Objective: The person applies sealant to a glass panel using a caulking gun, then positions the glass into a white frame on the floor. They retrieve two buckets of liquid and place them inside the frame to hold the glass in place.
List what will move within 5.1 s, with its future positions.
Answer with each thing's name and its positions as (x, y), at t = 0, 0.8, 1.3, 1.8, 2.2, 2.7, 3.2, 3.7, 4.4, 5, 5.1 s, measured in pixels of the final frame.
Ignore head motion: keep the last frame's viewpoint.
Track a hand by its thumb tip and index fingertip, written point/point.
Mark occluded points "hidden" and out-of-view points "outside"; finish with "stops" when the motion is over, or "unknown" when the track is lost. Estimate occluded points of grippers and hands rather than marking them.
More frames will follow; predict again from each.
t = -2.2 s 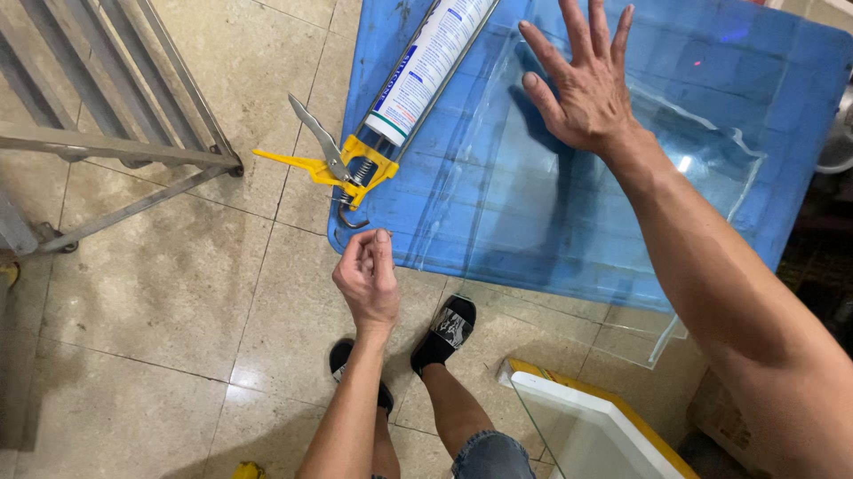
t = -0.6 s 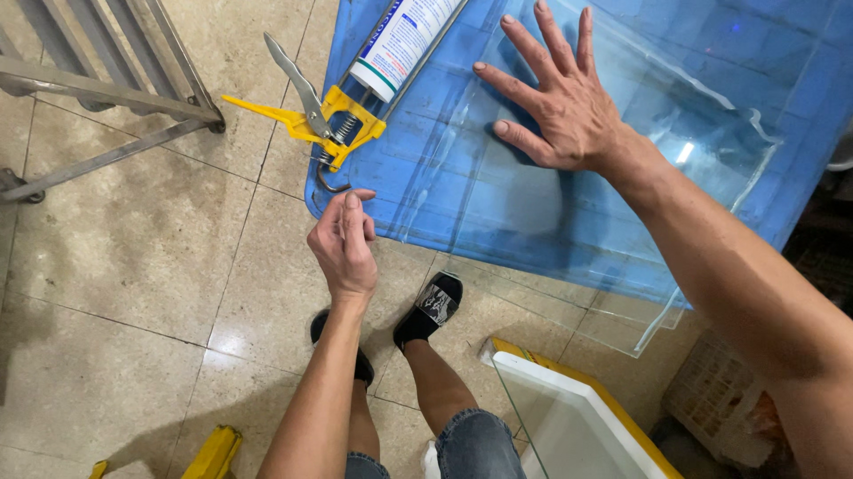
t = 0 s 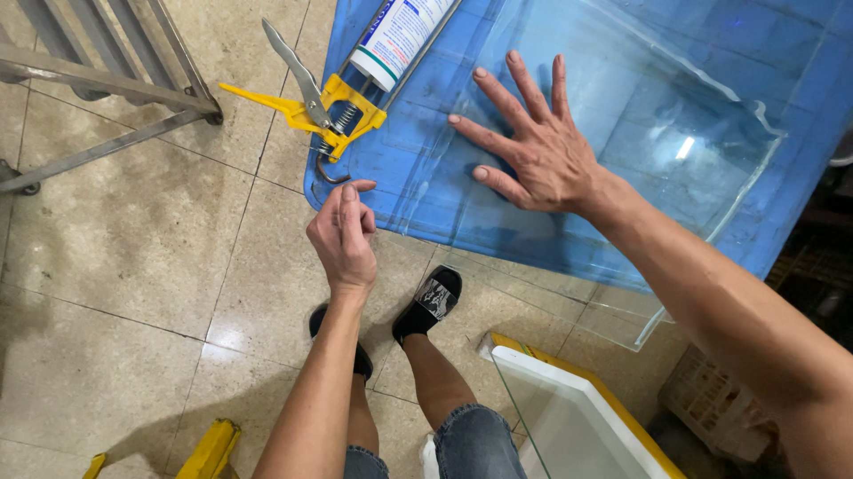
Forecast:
right hand: (472, 175)/(453, 123) (516, 61)/(510, 5) (520, 46)/outside (477, 132)/(471, 76) (459, 178)/(450, 121) (434, 237)/(423, 179) (435, 238)/(419, 191) (462, 155)/(458, 105) (417, 269)/(408, 213) (419, 264)/(403, 218) (430, 242)/(418, 192)

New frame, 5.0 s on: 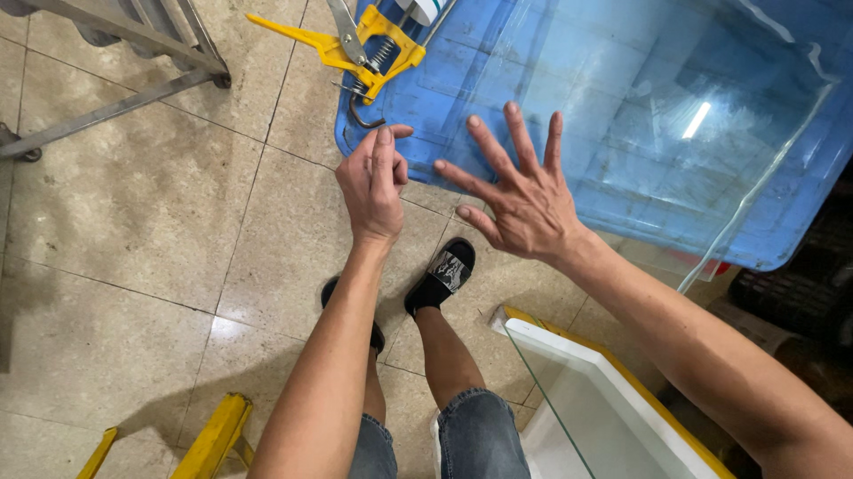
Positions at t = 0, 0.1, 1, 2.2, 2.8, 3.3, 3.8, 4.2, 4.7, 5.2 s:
left hand: (382, 128)/(413, 136) (383, 130)/(413, 137) (598, 71)/(582, 74) (636, 124)/(656, 94) (635, 125)/(657, 93) (636, 124)/(658, 92) (636, 124)/(658, 92) (636, 125)/(658, 93) (642, 117)/(660, 89) (647, 71)/(669, 58)
right hand: (453, 215)/(437, 167) (465, 191)/(452, 139) (703, 94)/(761, 51) (764, 94)/(803, 59) (745, 69)/(793, 43) (755, 79)/(794, 51) (743, 72)/(797, 53) (744, 70)/(788, 40) (739, 67)/(793, 47) (693, 34)/(759, 6)

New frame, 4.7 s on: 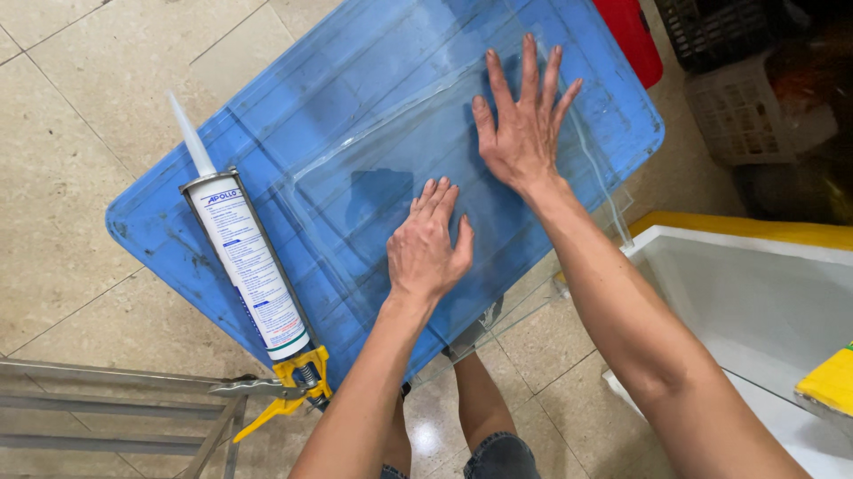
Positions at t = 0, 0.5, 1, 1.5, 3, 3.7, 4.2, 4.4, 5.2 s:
left hand: (463, 220)/(452, 187) (431, 220)/(432, 193) (275, 251)/(268, 225) (217, 273)/(218, 243) (531, 227)/(524, 206) (556, 204)/(534, 180) stops
right hand: (477, 103)/(489, 54) (428, 135)/(440, 81) (383, 163)/(387, 107) (339, 192)/(338, 137) (589, 78)/(576, 31) (527, 82)/(535, 27) (522, 89)/(508, 48) (544, 75)/(536, 30) (557, 63)/(543, 23)

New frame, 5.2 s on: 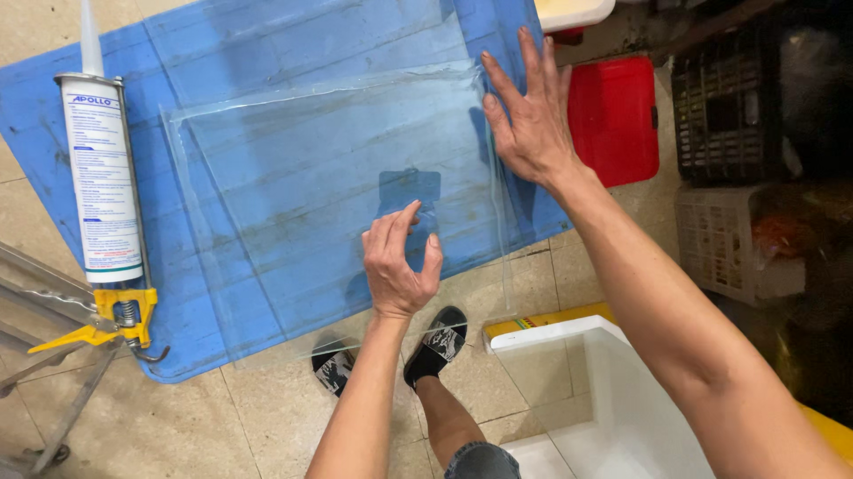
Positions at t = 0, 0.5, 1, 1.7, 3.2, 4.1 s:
left hand: (433, 241)/(416, 204) (433, 241)/(417, 203) (433, 241)/(416, 203) (431, 241)/(416, 204) (432, 237)/(418, 202) (441, 270)/(445, 241)
right hand: (486, 102)/(483, 59) (494, 109)/(474, 70) (505, 153)/(484, 116) (511, 221)/(488, 186) (532, 354)/(503, 325) (774, 387)/(661, 324)

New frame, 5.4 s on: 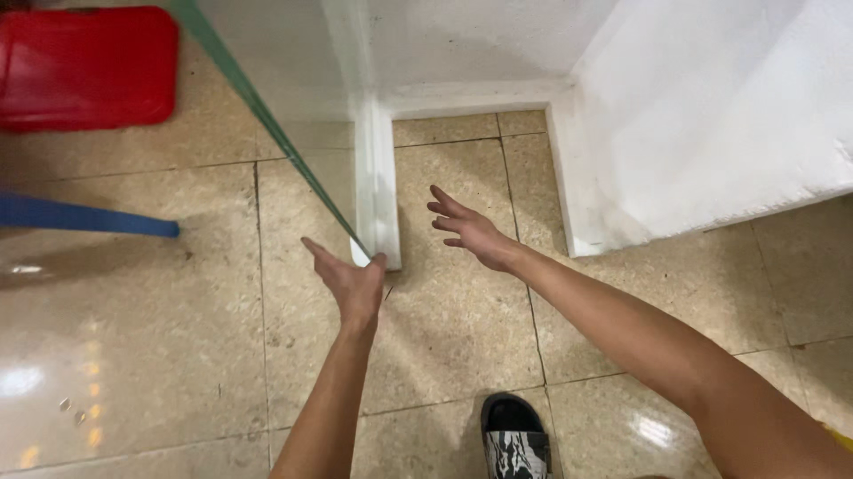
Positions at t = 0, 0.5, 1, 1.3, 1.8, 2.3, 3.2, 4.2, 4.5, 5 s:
left hand: (382, 257)/(306, 245) (464, 252)/(448, 237) (464, 271)/(453, 235) (476, 266)/(471, 229) (523, 298)/(522, 263) (523, 301)/(519, 263) (391, 283)/(398, 287) (393, 282)/(355, 264) (396, 282)/(355, 266) (387, 283)/(355, 266)
right hand: (439, 217)/(435, 187) (450, 190)/(455, 160) (426, 140)/(438, 104) (497, 188)/(522, 157) (578, 278)/(597, 246) (580, 276)/(594, 242) (404, 205)/(402, 174) (402, 251)/(394, 221) (405, 258)/(397, 226) (455, 247)/(433, 234)

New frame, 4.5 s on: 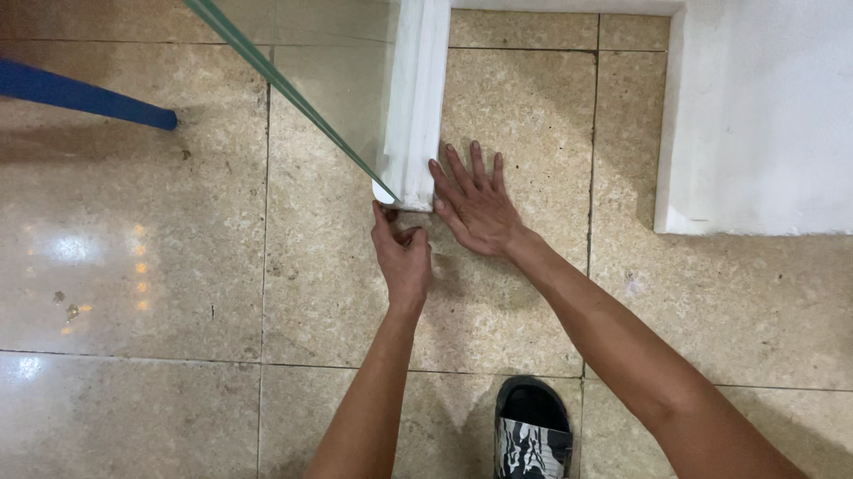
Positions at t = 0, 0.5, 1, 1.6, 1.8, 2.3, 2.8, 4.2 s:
left hand: (420, 231)/(373, 203) (409, 231)/(374, 203) (324, 214)/(321, 193) (78, 276)/(116, 254) (83, 273)/(125, 246) outside unknown
right hand: (435, 204)/(432, 162) (503, 202)/(476, 179) (456, 246)/(391, 253) (286, 269)/(288, 229) (212, 288)/(238, 248) unknown

